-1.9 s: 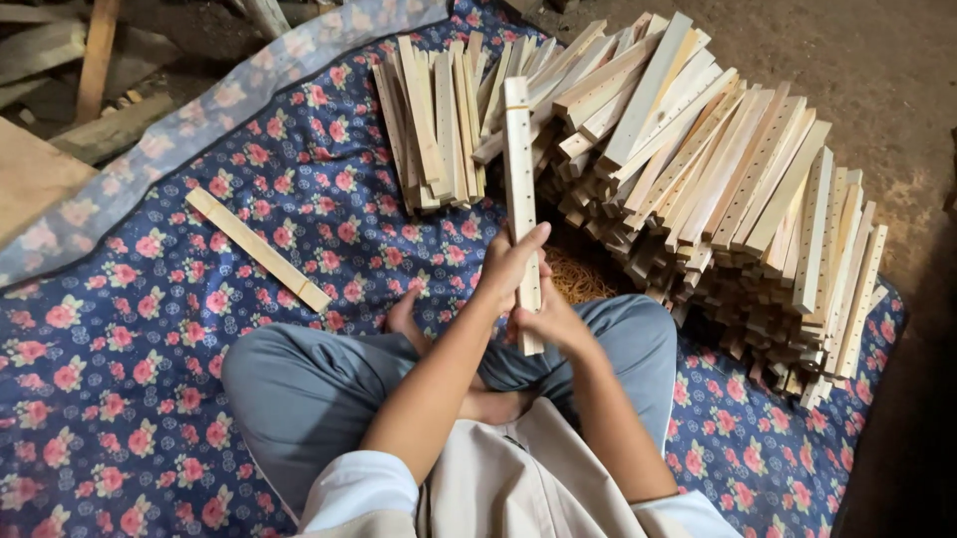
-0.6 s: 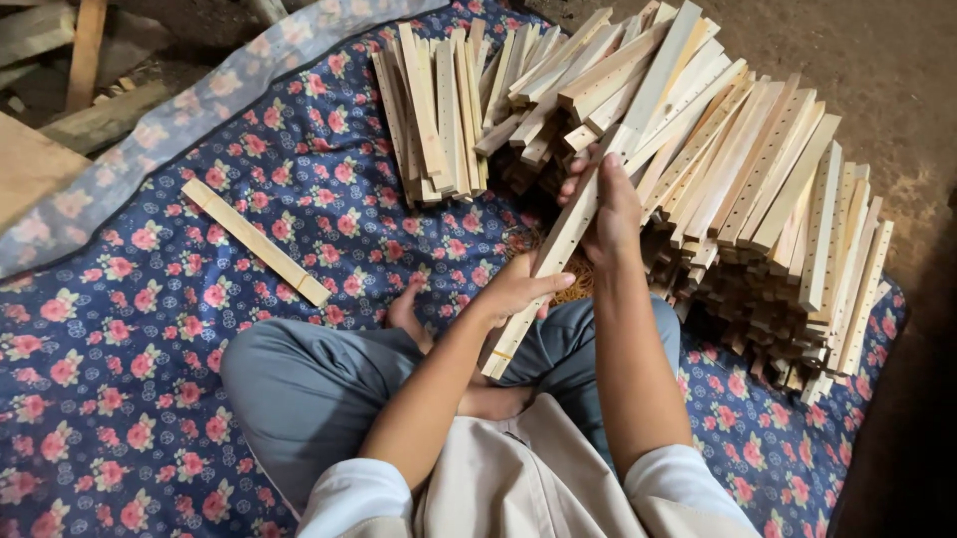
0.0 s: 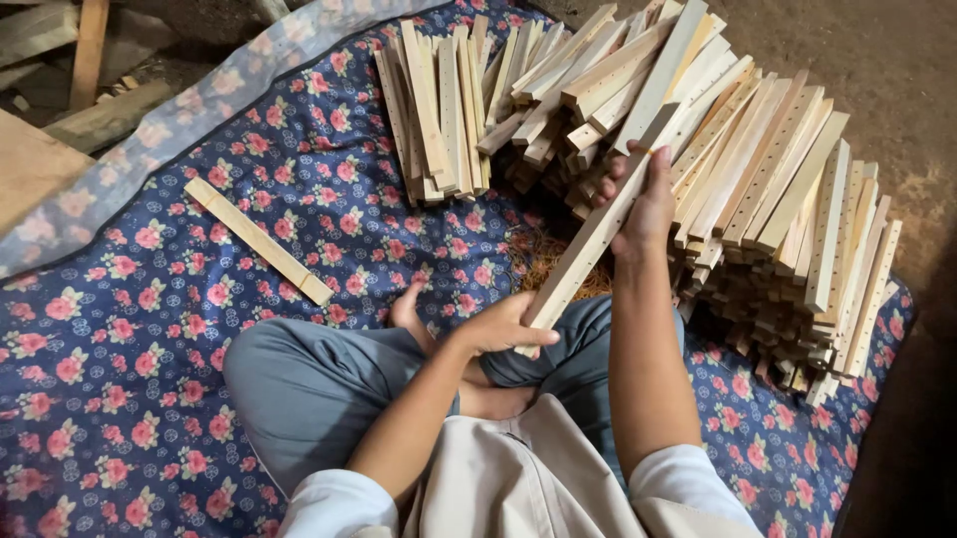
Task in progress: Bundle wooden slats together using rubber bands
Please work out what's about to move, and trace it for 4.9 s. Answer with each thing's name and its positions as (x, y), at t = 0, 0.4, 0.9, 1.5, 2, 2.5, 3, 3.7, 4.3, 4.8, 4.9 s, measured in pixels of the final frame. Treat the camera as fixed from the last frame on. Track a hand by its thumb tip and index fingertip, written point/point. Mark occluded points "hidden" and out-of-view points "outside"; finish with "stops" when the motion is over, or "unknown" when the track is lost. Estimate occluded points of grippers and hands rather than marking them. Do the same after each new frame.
banded bundle of wooden slats: (597, 232) (571, 243) (570, 249) (494, 217) (371, 193) (300, 216) (286, 231) (305, 233) (342, 184) (343, 204) (335, 204)
banded bundle of wooden slats: (259, 241) (259, 241) (259, 241) (259, 241) (259, 241) (259, 241) (259, 241) (275, 236) (320, 188) (324, 213) (318, 213)
left hand: (553, 340)/(550, 316) (557, 274)/(553, 279) (562, 324)/(549, 299) (497, 252)/(482, 227) (397, 258)/(377, 228) (338, 259)/(313, 240) (324, 263)/(294, 259) (310, 258)/(321, 263) (371, 261)/(341, 235) (373, 282)/(348, 253) (367, 258)/(343, 237)
right hand: (674, 149)/(637, 145) (626, 158)/(594, 159) (626, 171)/(594, 169) (497, 305)/(511, 260) (415, 287)/(405, 245) (351, 287)/(339, 245) (344, 312)/(327, 262) (380, 289)/(369, 257) (385, 271)/(389, 233) (392, 274)/(383, 250) (376, 269)/(372, 240)

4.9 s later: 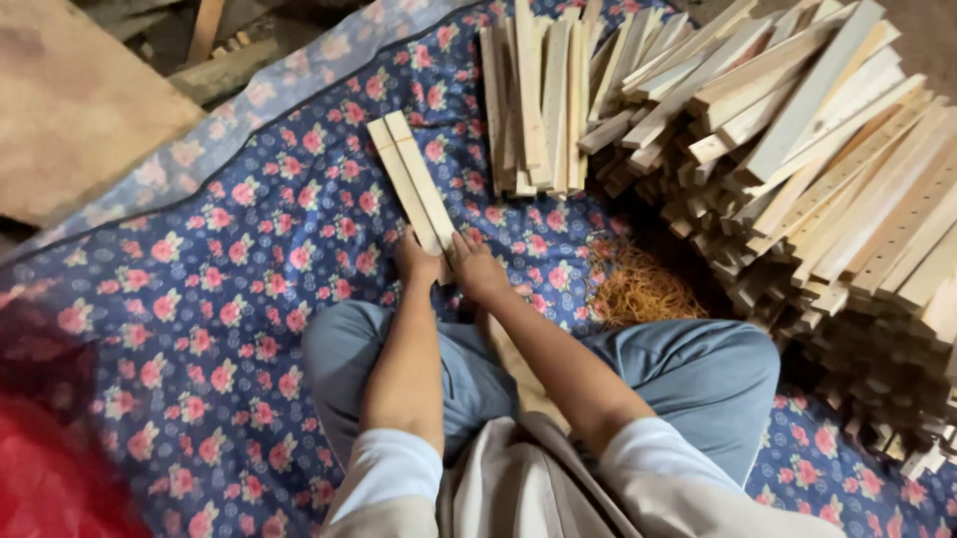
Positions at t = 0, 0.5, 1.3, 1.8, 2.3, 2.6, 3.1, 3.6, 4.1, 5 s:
banded bundle of wooden slats: (423, 190) (448, 193) stops
banded bundle of wooden slats: (407, 197) (427, 201) stops
pair of grey and tan drilled slats: (812, 91) (812, 91) (857, 91) (922, 138) (664, 214) (662, 250) (691, 272) (687, 314) (714, 353) (743, 329)
left hand: (445, 247)/(424, 222) (643, 230)/(645, 222) (772, 164)/(769, 147) (789, 229)/(799, 190) (625, 299)/(614, 272) (625, 334)/(616, 306) (645, 344)/(643, 315) (631, 372)/(641, 338) (631, 395)/(657, 369) (714, 387)/(712, 367)
right hand: (454, 262)/(455, 232) (700, 247)/(703, 230) (778, 171)/(785, 163) (792, 229)/(855, 200) (658, 306)/(664, 279) (688, 278)/(691, 279) (717, 283)/(722, 278) (877, 248)/(917, 246) (840, 320)/(839, 280) (862, 300)/(855, 305)

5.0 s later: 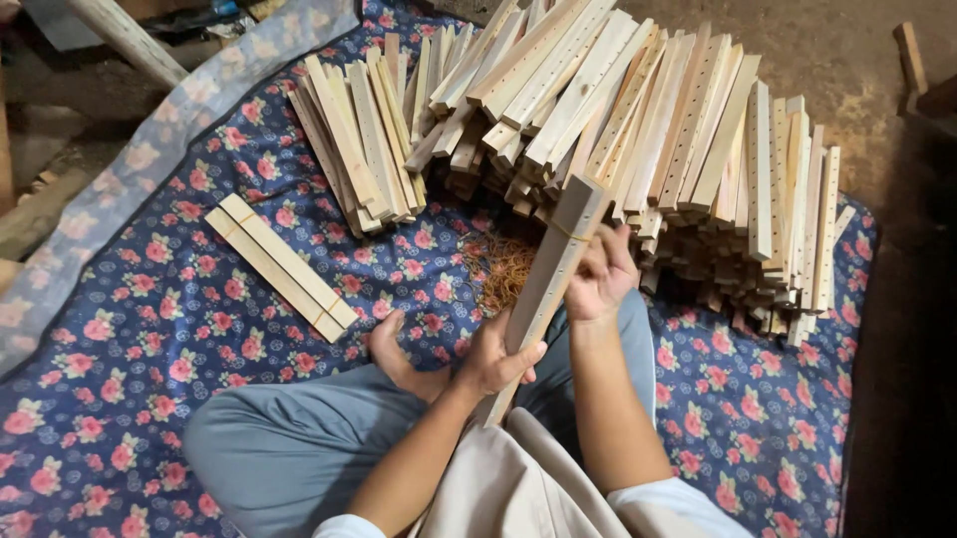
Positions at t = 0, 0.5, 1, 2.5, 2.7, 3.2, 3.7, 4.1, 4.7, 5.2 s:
pair of grey and tan drilled slats: (544, 287) (534, 278) (521, 267) (416, 239) (421, 236) (419, 236) (419, 231) (424, 234) (488, 231) (441, 237)
yellow rubber band: (570, 235) (571, 243) hidden (289, 236) (292, 241) (284, 249) (291, 237) (287, 241) (373, 248) (284, 242)
yellow rubber band: hidden hidden hidden (594, 225) (595, 231) (575, 216) (556, 218) (574, 219) (548, 211) (550, 227)
left hand: (542, 346)/(537, 328) (503, 342)/(489, 307) (488, 321)/(479, 282) (473, 247)/(439, 224) (479, 243)/(446, 223) (479, 229)/(457, 211) (490, 226)/(451, 207) (483, 225)/(448, 209) (464, 230)/(483, 211) (445, 249)/(423, 216)
right hand: (625, 228)/(621, 234) (643, 242)/(674, 128) (560, 213)/(571, 144) (613, 225)/(619, 222) (570, 254)/(588, 212) (547, 254)/(566, 194) (530, 254)/(547, 191) (541, 263)/(563, 186) (567, 225)/(557, 196) (653, 234)/(611, 158)

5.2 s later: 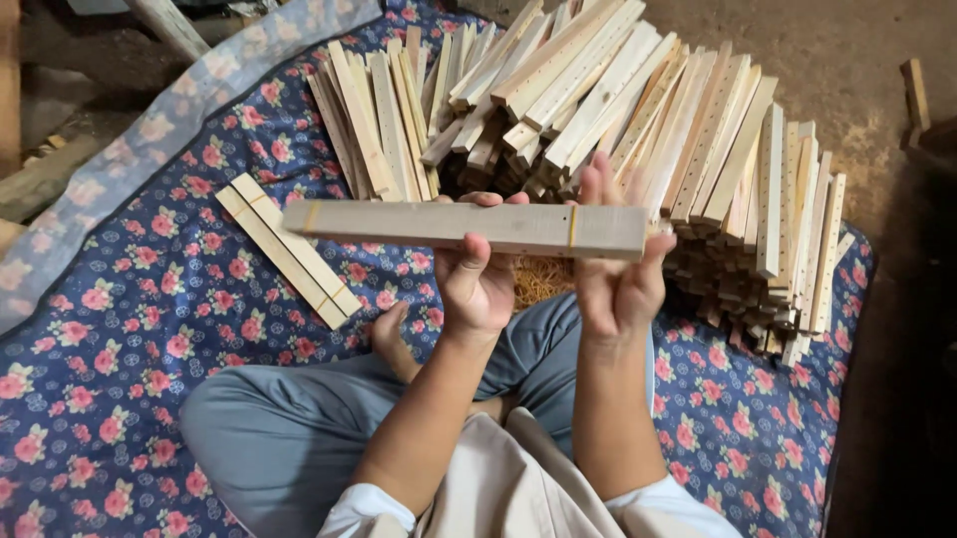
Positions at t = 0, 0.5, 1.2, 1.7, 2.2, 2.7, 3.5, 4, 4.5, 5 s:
pair of grey and tan drilled slats: (467, 226) (405, 185) (503, 211) (513, 245) (529, 286) (530, 271) (450, 194) (316, 216) (281, 247) (288, 244)
yellow rubber band: (313, 217) (283, 146) (498, 111) (522, 146) hidden hidden (431, 133) hidden hidden hidden
yellow rubber band: (573, 226) (561, 236) hidden hidden (500, 374) (490, 355) hidden hidden hidden hidden
left hand: (472, 237)/(450, 203) (506, 222)/(485, 199) (520, 222)/(521, 244) (532, 216)/(530, 251) (553, 276)/(548, 281) (552, 272)/(549, 260) (458, 278)/(441, 244) (346, 273)/(323, 255) (314, 298)/(295, 281) (320, 301)/(303, 282)
right hand: (676, 239)/(639, 162) (570, 243)/(634, 189) (490, 299)/(511, 263) (486, 301)/(491, 306) (577, 151)/(553, 156) (569, 180)/(559, 172) (468, 270)/(464, 240) (372, 301)/(349, 257) (348, 334)/(308, 294) (338, 323)/(304, 292)

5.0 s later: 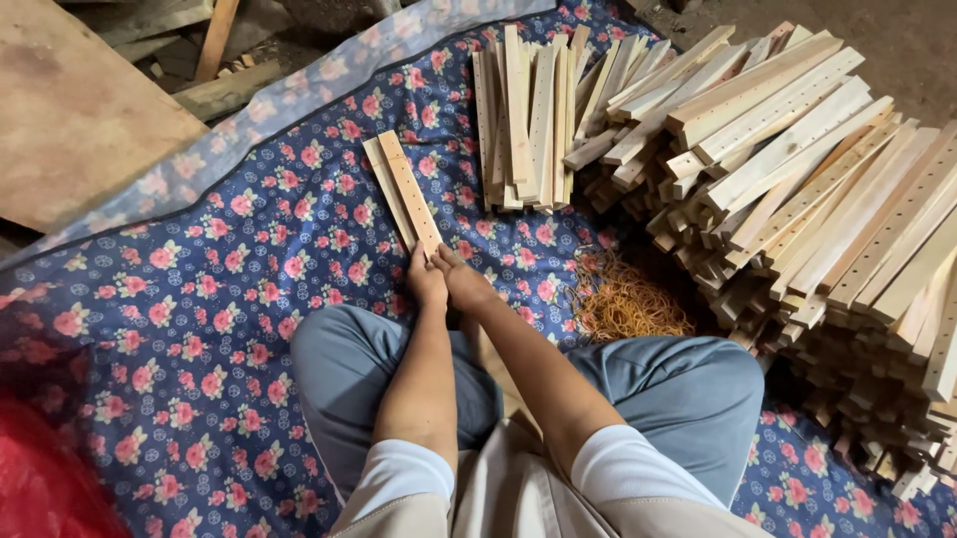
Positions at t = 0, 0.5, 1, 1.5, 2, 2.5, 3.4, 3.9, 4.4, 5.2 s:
pair of pale drilled slats: (779, 106) (779, 106) (779, 106) (798, 97) (820, 106) (834, 110) (725, 168) (614, 237) (608, 253) (685, 271)
left hand: (430, 260)/(420, 238) (498, 231)/(501, 196) (716, 195)/(716, 173) (723, 143)/(706, 131) (733, 155)/(723, 147) (748, 153)/(742, 156) (737, 239)/(699, 178) (607, 304)/(593, 264) (605, 323)/(591, 269) (669, 343)/(670, 317)
right hand: (443, 287)/(422, 248) (505, 253)/(499, 220) (745, 193)/(771, 185) (776, 192)/(770, 194) (775, 178)/(770, 182) (753, 176)/(752, 176) (654, 305)/(696, 253) (643, 299)/(648, 289) (670, 289)/(671, 283) (717, 313)/(720, 297)

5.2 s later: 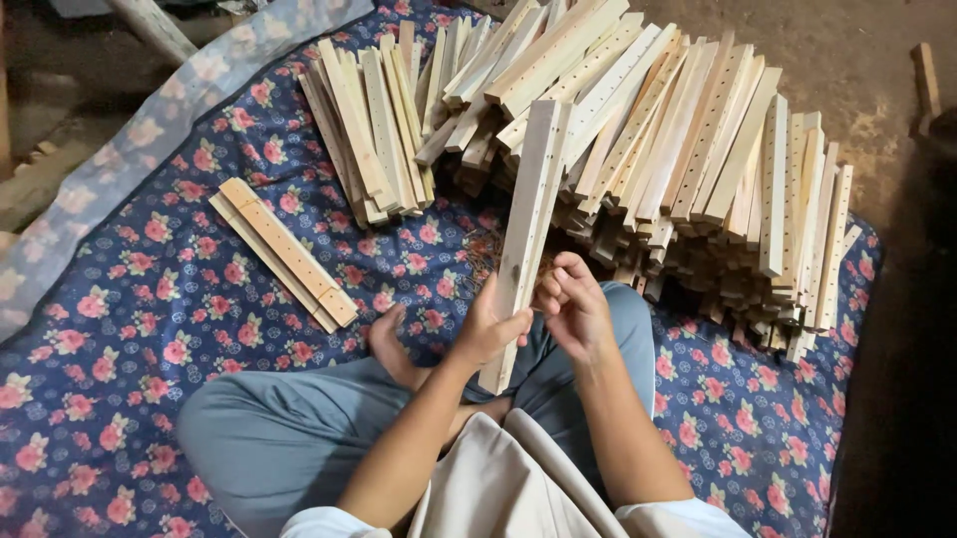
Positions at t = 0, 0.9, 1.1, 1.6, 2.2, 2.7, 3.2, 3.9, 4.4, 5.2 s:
pair of pale drilled slats: (525, 244) (528, 331) (528, 319) (532, 319) (552, 297) (532, 279) (525, 283) (542, 289) (537, 238) (388, 218)
yellow rubber band: hidden (611, 253) (593, 256) (589, 254) (589, 265) (563, 250) (561, 263) (563, 221) (564, 195) (302, 181)
left hand: (530, 313)/(524, 289) (489, 391)/(520, 347) (512, 361)/(506, 337) (526, 361)/(516, 349) (550, 349)/(542, 330) (502, 338)/(480, 300) (485, 328)/(471, 295) (549, 332)/(535, 326) (540, 297)/(518, 263) (443, 225)/(424, 213)
right hand: (561, 272)/(560, 257) (607, 285)/(587, 244) (585, 287)/(570, 247) (589, 293)/(578, 193) (660, 252)/(659, 234) (627, 240)/(683, 157) (609, 259)/(673, 132) (583, 188)/(585, 155) (586, 207)/(583, 145) (533, 250)/(540, 237)

